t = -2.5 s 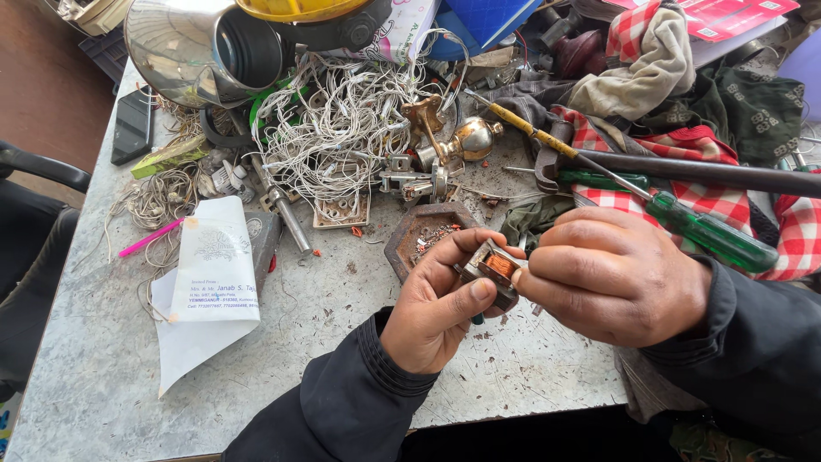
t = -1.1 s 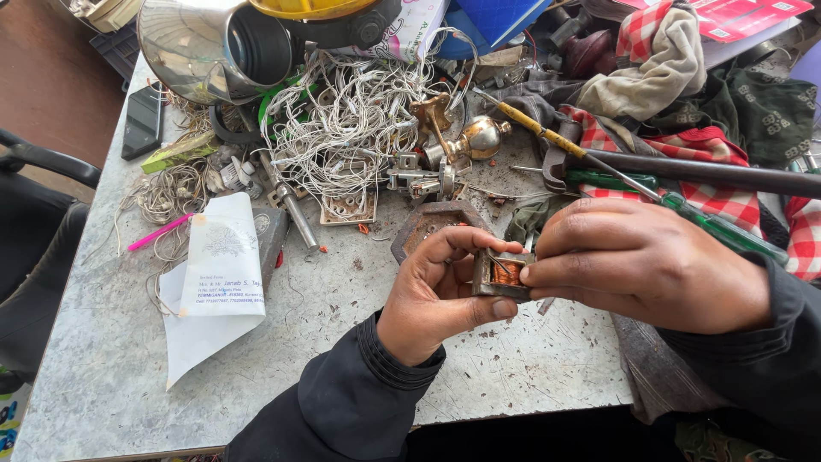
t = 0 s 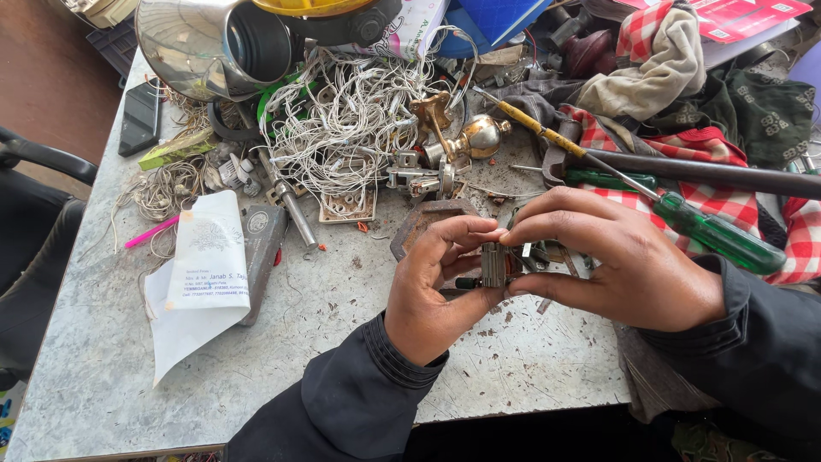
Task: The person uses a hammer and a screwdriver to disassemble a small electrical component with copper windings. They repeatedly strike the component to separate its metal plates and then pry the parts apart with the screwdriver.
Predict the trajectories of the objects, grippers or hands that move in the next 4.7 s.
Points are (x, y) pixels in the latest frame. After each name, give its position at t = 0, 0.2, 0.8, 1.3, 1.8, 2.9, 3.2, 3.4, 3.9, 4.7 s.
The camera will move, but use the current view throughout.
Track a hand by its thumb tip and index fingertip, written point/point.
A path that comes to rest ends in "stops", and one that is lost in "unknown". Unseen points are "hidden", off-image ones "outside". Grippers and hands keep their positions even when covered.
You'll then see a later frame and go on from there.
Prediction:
small transformer with copper windings: (496, 264) (499, 265) (465, 227) (464, 227) (365, 175) (356, 175) (362, 173) (349, 177) (348, 195) (360, 183)
long green-handled screwdriver with yellow-wrapped shaft: (621, 176) (621, 176) (625, 175) (617, 153) (552, 202) (532, 213) (547, 204) (525, 216) (513, 229) (535, 231)
left hand: (509, 296)/(489, 228) (509, 297)/(496, 238) (444, 229)/(459, 184) (432, 219)/(459, 177) (335, 183)/(363, 157) (321, 178)/(350, 154) (324, 176)/(361, 150) (309, 178)/(343, 152) (310, 197)/(343, 171) (331, 184)/(360, 168)
right hand: (522, 297)/(509, 240) (524, 301)/(518, 242) (613, 153)/(616, 139) (603, 160)/(618, 143) (579, 220)/(541, 180) (564, 232)/(511, 199) (579, 221)/(523, 196) (553, 238)/(502, 203) (539, 245)/(492, 208) (548, 250)/(496, 202)

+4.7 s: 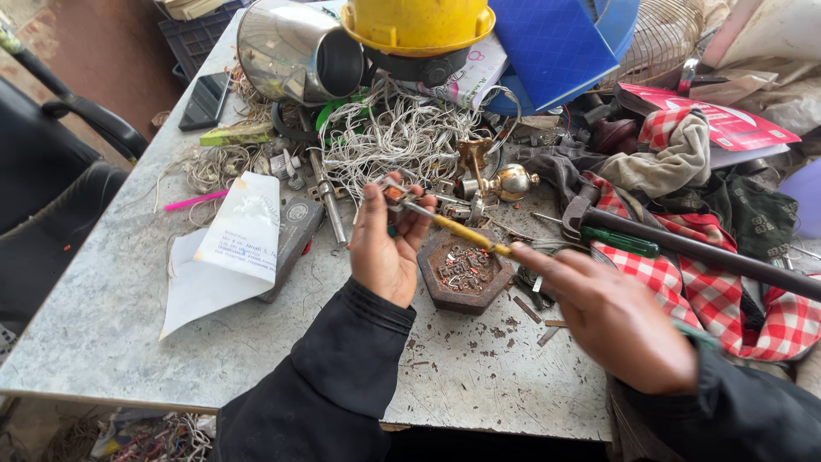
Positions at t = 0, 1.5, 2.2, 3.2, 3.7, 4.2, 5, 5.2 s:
small transformer with copper windings: (393, 195) (491, 247) (505, 270) (503, 283) (497, 286) (499, 276) (501, 287) (500, 287)
long green-handled screwdriver with yellow-wrapped shaft: (545, 267) (676, 217) stops
left hand: (368, 190)/(395, 183) (497, 267)/(498, 220) (508, 300)/(513, 249) (509, 312)/(506, 259) (507, 313)/(503, 266) (495, 302)/(498, 295) (495, 299)/(498, 304) (493, 298)/(496, 303)
right hand: (551, 289)/(513, 236) (531, 281)/(525, 249) (539, 291)/(536, 273) (528, 298)/(521, 262) (525, 302)/(519, 268) (530, 307)/(527, 264) (526, 315)/(531, 278) (526, 315)/(530, 275)

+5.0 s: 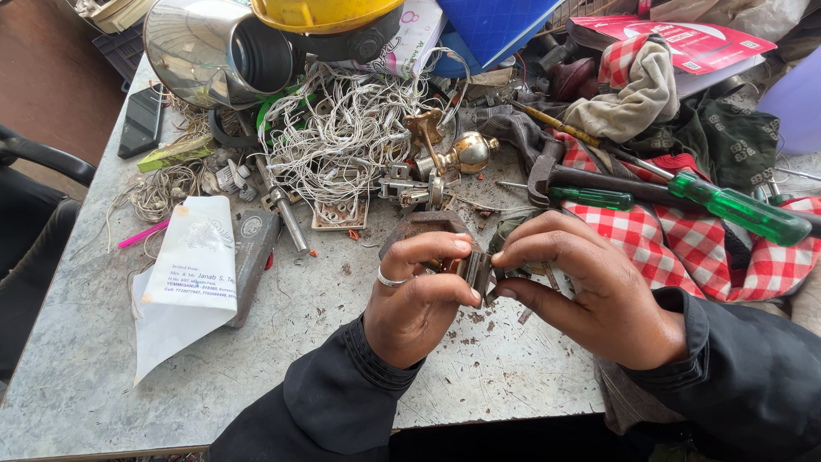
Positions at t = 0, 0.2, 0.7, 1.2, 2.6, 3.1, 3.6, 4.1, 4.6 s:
left hand: (473, 283)/(473, 292) (471, 283)/(470, 292) (472, 285)/(472, 289) (472, 288)/(470, 285) (470, 285)/(477, 236) (470, 288)/(483, 248) (472, 287)/(486, 255) (465, 274)/(483, 249) (459, 259)/(485, 245)
right hand: (505, 297)/(502, 259) (505, 297)/(501, 257) (505, 294)/(502, 256) (507, 295)/(504, 254) (498, 306)/(485, 260) (499, 313)/(492, 270) (499, 318)/(496, 279) (495, 325)/(479, 266) (493, 308)/(473, 256)

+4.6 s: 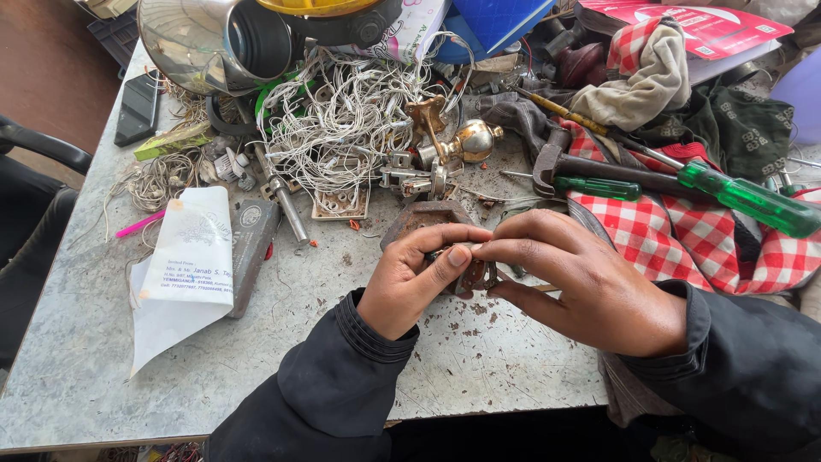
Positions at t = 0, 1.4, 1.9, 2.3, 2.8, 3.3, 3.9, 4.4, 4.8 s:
small transformer with copper windings: (476, 271) (478, 291) (470, 266) (462, 248) (426, 243) (378, 222) (367, 188) (334, 186) (336, 184)
long green-handled screwdriver with yellow-wrapped shaft: (658, 155) (658, 155) (658, 155) (658, 155) (658, 155) (659, 155) (640, 121) (527, 230) (520, 235)
left hand: (461, 251)/(487, 237) (479, 274)/(490, 266) (484, 284)/(484, 240) (473, 263)/(470, 224) (413, 216)/(440, 206) (358, 191)/(382, 192) (326, 176)/(359, 173) (278, 174)/(336, 169) (284, 175)/(338, 169)
right hand: (495, 300)/(476, 247) (508, 299)/(499, 278) (499, 271)/(500, 253) (507, 267)/(493, 243) (568, 200)/(559, 175) (639, 174)/(647, 158) (653, 139)/(651, 121) (563, 252)/(540, 220) (546, 251)/(518, 216)

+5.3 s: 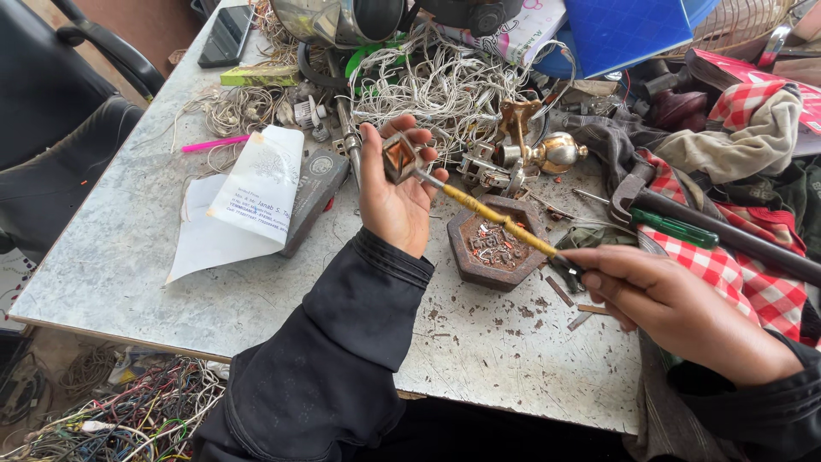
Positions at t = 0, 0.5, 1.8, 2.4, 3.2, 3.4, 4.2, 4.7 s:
small transformer with copper windings: (400, 158) (380, 160) (391, 160) (403, 153) (392, 148) (381, 141) (487, 176) (526, 243)
long green-handled screwdriver with yellow-wrapped shaft: (572, 269) (545, 272) (547, 269) (552, 273) (558, 281) (612, 221) (721, 195) (741, 199)
left hand: (362, 131)/(406, 124) (328, 141)/(386, 141) (348, 145)/(397, 140) (378, 146)/(406, 134) (407, 149)/(396, 125) (346, 118)/(377, 121) (488, 193)/(489, 155) (521, 265)/(533, 224)
right hand: (584, 286)/(561, 258) (551, 294)/(536, 264) (549, 289)/(536, 258) (561, 292)/(539, 274) (562, 291)/(532, 275) (633, 258)/(628, 230) (626, 209)/(628, 194) (547, 288)/(549, 225)

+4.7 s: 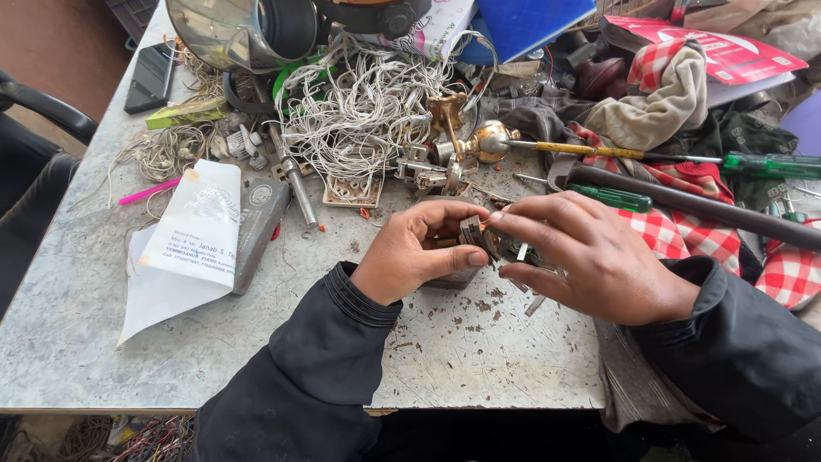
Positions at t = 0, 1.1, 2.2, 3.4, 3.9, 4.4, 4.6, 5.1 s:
small transformer with copper windings: (478, 237) (482, 238) (488, 242) (500, 241) (495, 243) (494, 248) (490, 243) (486, 241)
left hand: (478, 259)/(485, 215) (496, 275)/(488, 218) (494, 255)/(488, 241) (502, 255)/(505, 241) (508, 280)/(506, 227) (503, 290)/(501, 219) (497, 279)/(495, 211) (494, 267)/(491, 214)
right hand: (506, 278)/(494, 217) (511, 269)/(505, 214) (521, 255)/(506, 231) (531, 245)/(525, 230) (527, 257)/(521, 225) (530, 270)/(508, 223) (525, 266)/(501, 216) (506, 278)/(507, 214)

